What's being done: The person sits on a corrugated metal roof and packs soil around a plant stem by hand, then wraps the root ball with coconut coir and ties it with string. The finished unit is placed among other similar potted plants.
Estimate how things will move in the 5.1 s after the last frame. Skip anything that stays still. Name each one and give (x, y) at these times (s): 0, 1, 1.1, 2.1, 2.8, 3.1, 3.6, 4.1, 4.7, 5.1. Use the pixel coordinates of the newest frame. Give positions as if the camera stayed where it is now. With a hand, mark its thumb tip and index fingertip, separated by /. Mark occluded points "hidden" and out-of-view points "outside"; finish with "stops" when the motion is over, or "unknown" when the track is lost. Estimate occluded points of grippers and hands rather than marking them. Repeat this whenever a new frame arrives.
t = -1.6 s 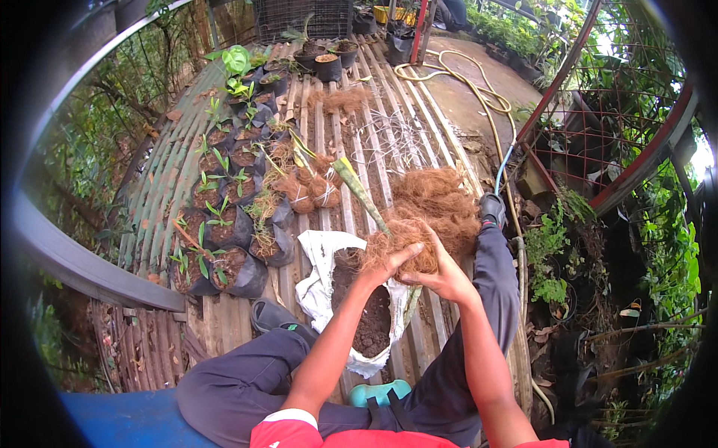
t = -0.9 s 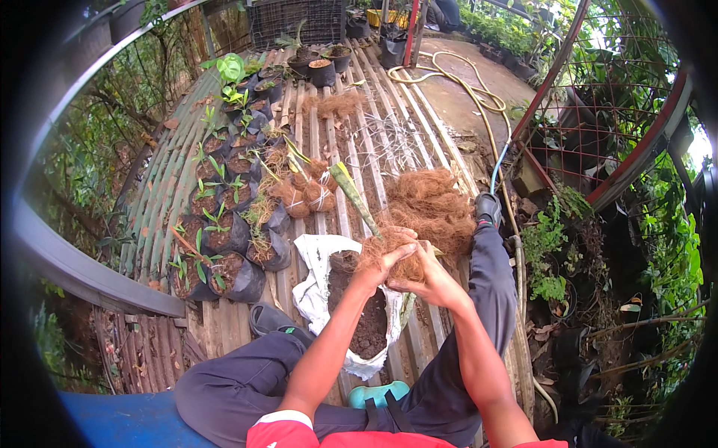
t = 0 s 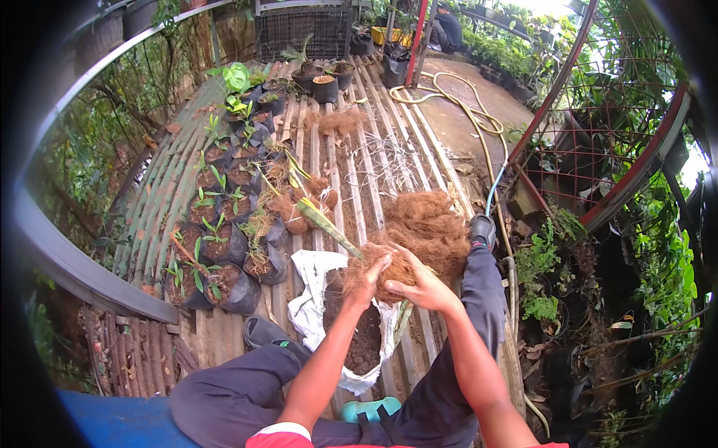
snake plant with coir-wrapped root ball: (383, 271) (296, 278) (295, 279) (298, 255) (337, 255) (336, 258) (333, 258) (338, 256) (333, 252) (313, 241)
white string: hidden (359, 202) (362, 198) (398, 129) (367, 198) (378, 212) (355, 233) (350, 240) (339, 267) (306, 262)
left hand: (384, 256)/(387, 247) (288, 268)/(290, 266) (288, 269)/(290, 268) (288, 238)/(294, 235) (329, 234)/(338, 230) (324, 235)/(331, 222) (342, 242)/(347, 235) (340, 236)/(343, 235) (327, 235)/(336, 231) (285, 225)/(297, 219)
right hand: (382, 290)/(393, 244) (361, 216)/(362, 211) (360, 210)/(361, 205) (405, 101)/(408, 103) (376, 201)/(377, 202) (388, 217)/(389, 218) (363, 237)/(366, 233) (351, 244)/(365, 252) (343, 287)/(345, 293) (324, 300)/(327, 314)

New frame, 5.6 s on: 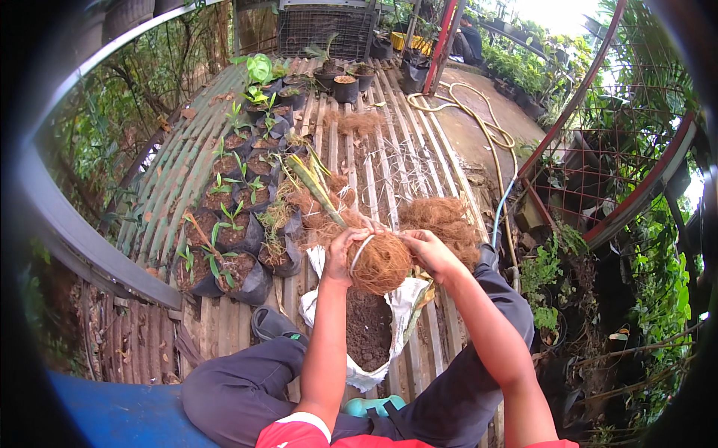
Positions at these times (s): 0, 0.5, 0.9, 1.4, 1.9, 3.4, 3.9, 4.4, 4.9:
snake plant with coir-wrapped root ball: (375, 259) (384, 265) (383, 258) (371, 251) (356, 243) (362, 258) (363, 243) (388, 234) (396, 236)
white string: (363, 246) (378, 256) (387, 257) (375, 245) (357, 246) (362, 253) (372, 245) (394, 237) (397, 240)
left hand: (352, 228)/(370, 230) (369, 234)/(389, 238) (384, 240)/(388, 240) (366, 228)/(374, 228) (338, 224)/(348, 224) (352, 232)/(364, 232) (356, 226)/(357, 223) (366, 218)/(370, 219) (360, 220)/(365, 221)
right hand: (397, 232)/(394, 244) (411, 224)/(411, 241) (407, 232)/(408, 249) (399, 241)/(402, 259) (366, 280)/(368, 294) (397, 251)/(401, 267) (379, 263)/(374, 274) (393, 252)/(390, 266) (382, 258)/(389, 277)

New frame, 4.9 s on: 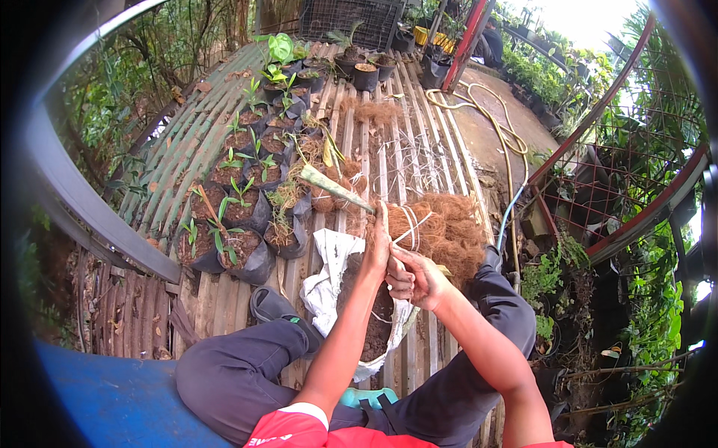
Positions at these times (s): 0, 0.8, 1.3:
snake plant with coir-wrapped root ball: (408, 227) (418, 238) (394, 241)
white string: (411, 231) (417, 238) (398, 242)
left hand: (376, 207)/(378, 209) (384, 200)/(398, 199) (379, 205)/(380, 200)
right hand: (396, 247)/(401, 268) (390, 255)/(391, 256) (435, 221)/(441, 242)

